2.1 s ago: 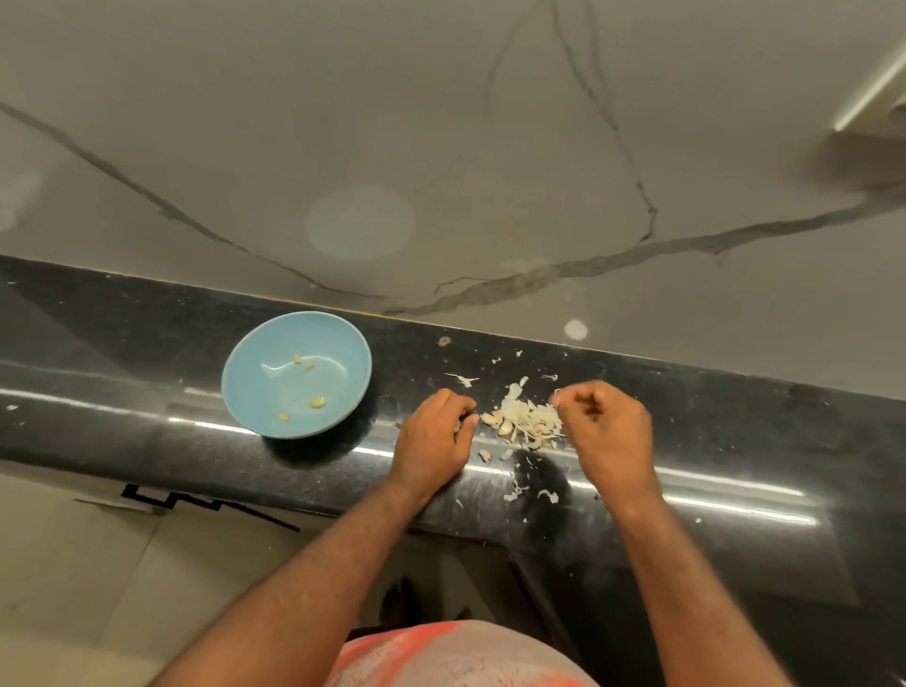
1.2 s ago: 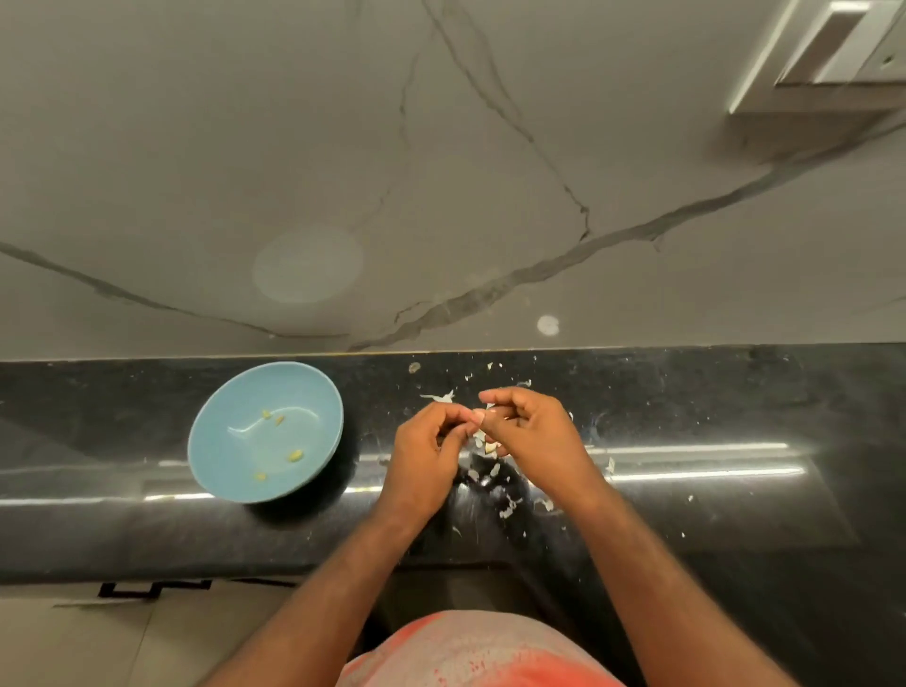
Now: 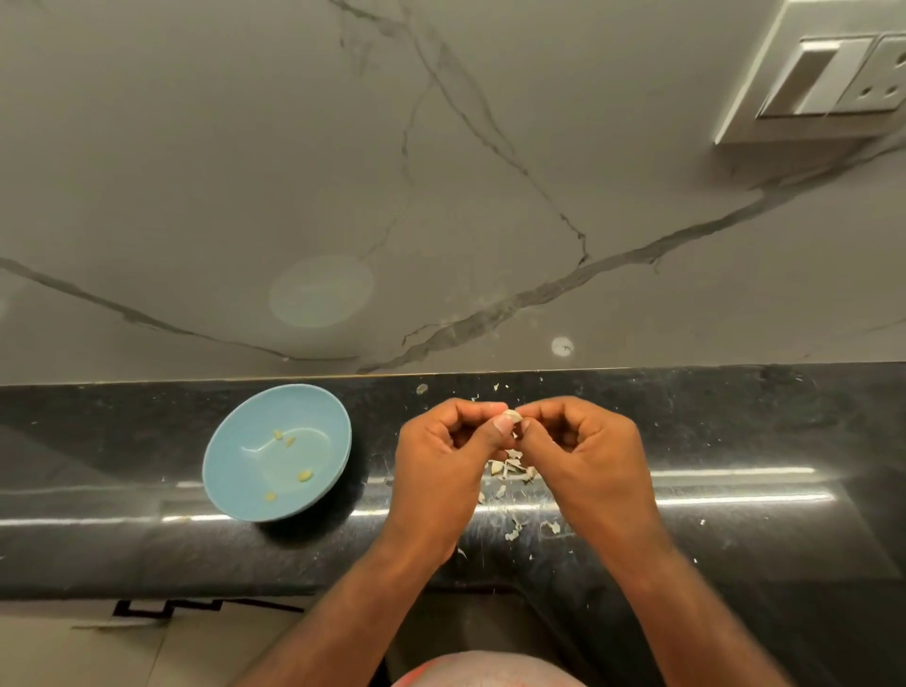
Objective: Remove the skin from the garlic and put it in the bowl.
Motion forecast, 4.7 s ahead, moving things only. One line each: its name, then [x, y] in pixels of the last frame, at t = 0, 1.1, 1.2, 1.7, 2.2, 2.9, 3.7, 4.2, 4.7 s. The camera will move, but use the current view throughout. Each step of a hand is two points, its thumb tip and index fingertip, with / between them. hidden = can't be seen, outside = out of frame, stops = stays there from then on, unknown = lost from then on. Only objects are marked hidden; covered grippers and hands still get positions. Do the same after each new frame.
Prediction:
plump garlic clove: [512, 418] [510, 376] [507, 378] [513, 364] [512, 369] [515, 382] [519, 367] [507, 369] [509, 377]
left hand: [510, 420]/[512, 406] [507, 387]/[509, 375] [503, 390]/[506, 378] [500, 367]/[503, 333] [502, 372]/[514, 352] [507, 368]/[509, 369] [509, 371]/[524, 359] [497, 372]/[512, 361] [500, 370]/[504, 361]
right hand: [511, 419]/[508, 415] [503, 377]/[516, 392] [504, 376]/[519, 394] [528, 364]/[522, 372] [531, 376]/[522, 368] [518, 390]/[523, 401] [519, 374]/[518, 382] [567, 387]/[556, 403] [548, 370]/[542, 359]

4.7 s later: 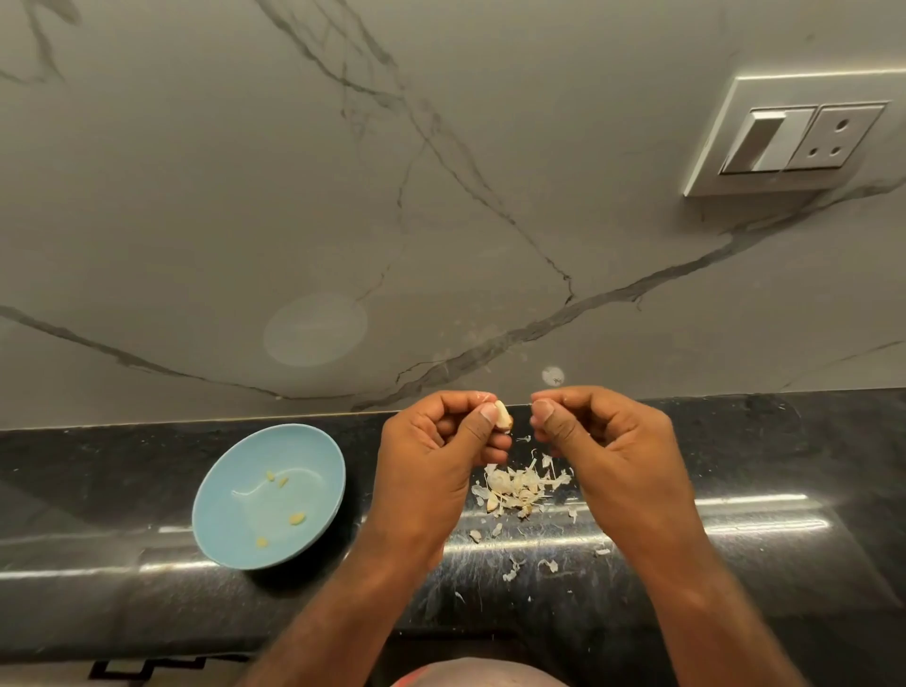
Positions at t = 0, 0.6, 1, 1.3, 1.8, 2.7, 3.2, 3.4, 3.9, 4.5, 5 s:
plump garlic clove: [503, 416] [516, 418] [517, 419] [514, 418] [505, 415] [508, 421] [510, 429] [516, 433] [513, 419] [502, 417] [519, 421]
left hand: [494, 410]/[497, 401] [511, 425]/[515, 403] [513, 423]/[518, 403] [504, 416]/[515, 400] [498, 414]/[508, 398] [499, 417]/[501, 408] [502, 420]/[509, 406] [508, 424]/[518, 411] [512, 434]/[522, 408] [499, 428]/[515, 414] [506, 425]/[518, 411]
right hand: [540, 410]/[534, 399] [505, 425]/[507, 429] [509, 418]/[512, 427] [517, 417]/[515, 427] [517, 418]/[517, 430] [513, 426]/[506, 426] [510, 432]/[504, 441] [512, 431]/[506, 439] [507, 434]/[513, 444] [561, 412]/[560, 436] [517, 429]/[515, 405]

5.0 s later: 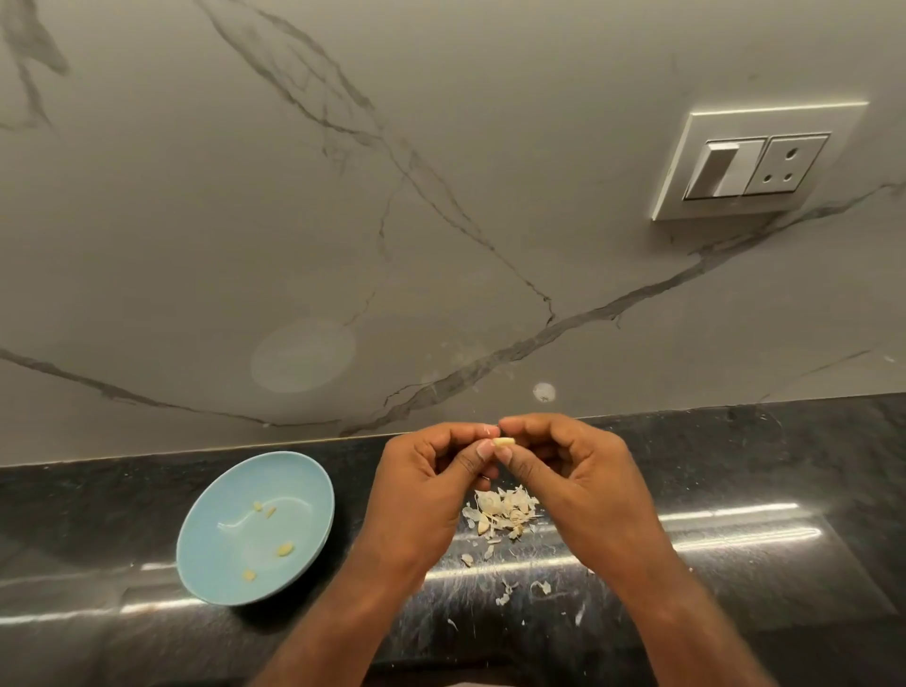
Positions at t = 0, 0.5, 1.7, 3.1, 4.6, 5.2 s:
plump garlic clove: [503, 442] [507, 446] [534, 417] [512, 438] hidden [270, 538]
left hand: [491, 447]/[502, 432] [499, 449]/[506, 439] [484, 429]/[487, 426] [504, 429]/[514, 466] [379, 551]/[385, 575] [434, 527]/[427, 544]
right hand: [501, 451]/[498, 427] [503, 456]/[497, 443] [542, 428]/[529, 417] [522, 450]/[516, 428] [323, 475]/[304, 478] [489, 528]/[488, 549]

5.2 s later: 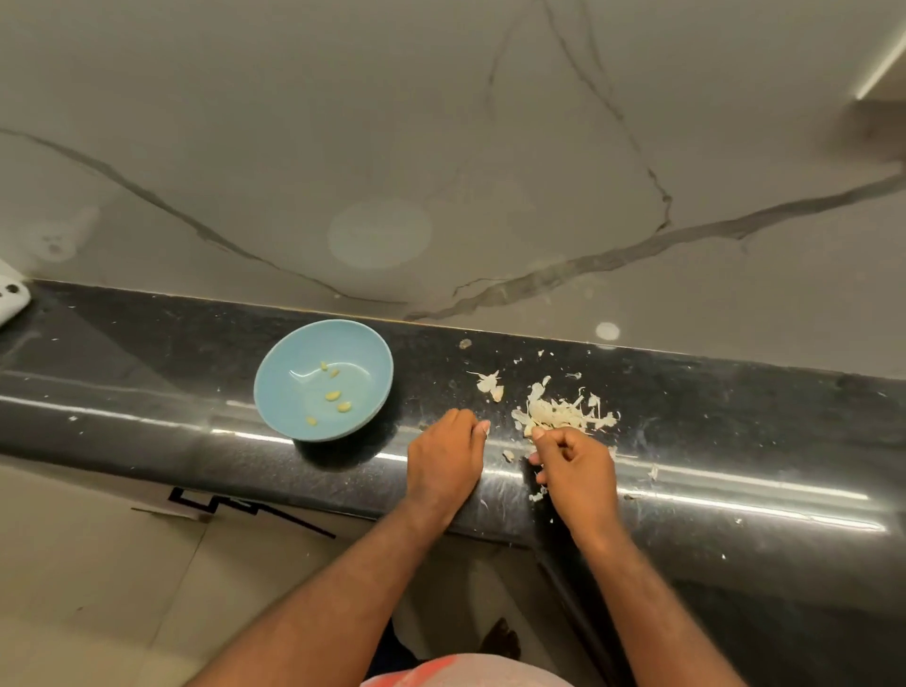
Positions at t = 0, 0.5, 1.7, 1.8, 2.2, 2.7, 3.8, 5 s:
small garlic clove: [488, 384] [488, 384] [530, 346] [530, 344] [529, 329] [539, 323] [569, 322] [574, 305]
left hand: [483, 419]/[473, 433] [471, 406]/[467, 420] [519, 356]/[530, 348] [520, 350]/[532, 344] [522, 332]/[529, 323] [537, 327]/[541, 322] [558, 324]/[569, 307] [566, 303]/[570, 301]
right hand: [538, 431]/[532, 450] [498, 382]/[506, 385] [533, 352]/[529, 355] [533, 347]/[527, 351] [567, 318]/[575, 308] [541, 334]/[539, 318] [571, 326]/[566, 317] [577, 302]/[578, 310]

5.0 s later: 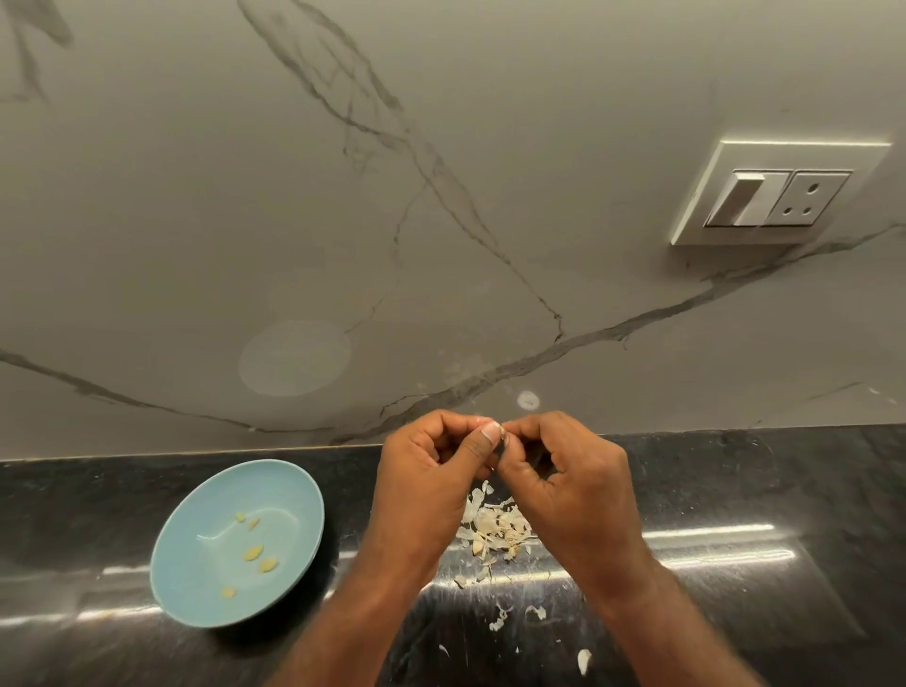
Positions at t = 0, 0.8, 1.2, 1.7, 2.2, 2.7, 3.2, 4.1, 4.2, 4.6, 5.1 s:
small garlic clove: [501, 432] [504, 434] [501, 431] [498, 429] [487, 418] [502, 425] stops
left hand: [494, 433]/[497, 429] [495, 434]/[501, 427] [486, 419]/[498, 421] [494, 418]/[510, 430] [478, 408]/[495, 412] [499, 422]/[507, 425] [504, 438]/[509, 422] [500, 433]/[509, 421] [499, 432]/[508, 419] [499, 435]/[508, 415] [504, 440]/[513, 419]
right hand: [504, 431]/[505, 436] [497, 433]/[507, 450] [509, 433]/[503, 443] [507, 441]/[499, 447] [549, 418]/[535, 441] [511, 435]/[511, 436] [520, 435]/[507, 434] [512, 428]/[509, 438] [512, 426]/[507, 436] [513, 431]/[498, 427] [501, 435]/[505, 441]

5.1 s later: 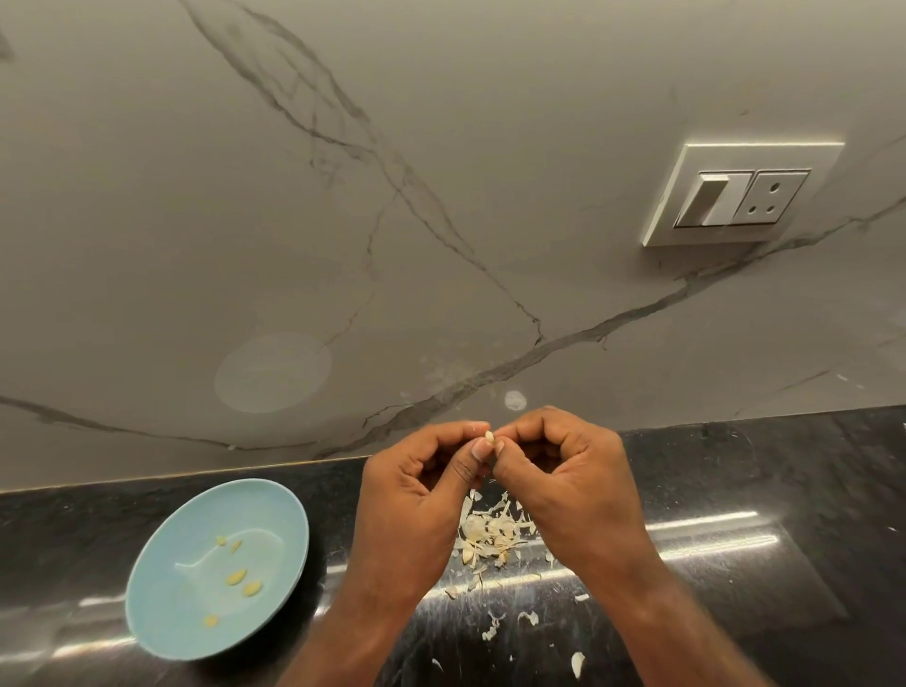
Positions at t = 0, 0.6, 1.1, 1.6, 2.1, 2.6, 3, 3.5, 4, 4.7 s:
small garlic clove: [488, 438] [484, 435] [486, 440] [477, 442] [471, 443] [479, 448] [477, 447] [472, 446] [469, 455] [429, 494]
left hand: [485, 450]/[493, 428] [483, 445]/[493, 432] [479, 439]/[505, 439] [477, 446]/[484, 430] [468, 445]/[471, 430] [475, 463]/[483, 445] [471, 463]/[477, 443] [466, 460]/[469, 443] [464, 464]/[475, 454] [425, 499]/[404, 478]
right hand: [482, 445]/[487, 451] [478, 439]/[485, 450] [505, 447]/[497, 454] [497, 443]/[494, 457] [525, 415]/[538, 429] [483, 462]/[481, 446] [519, 419]/[512, 437] [516, 422]/[506, 429] [477, 451]/[468, 458] [471, 435]/[423, 470]

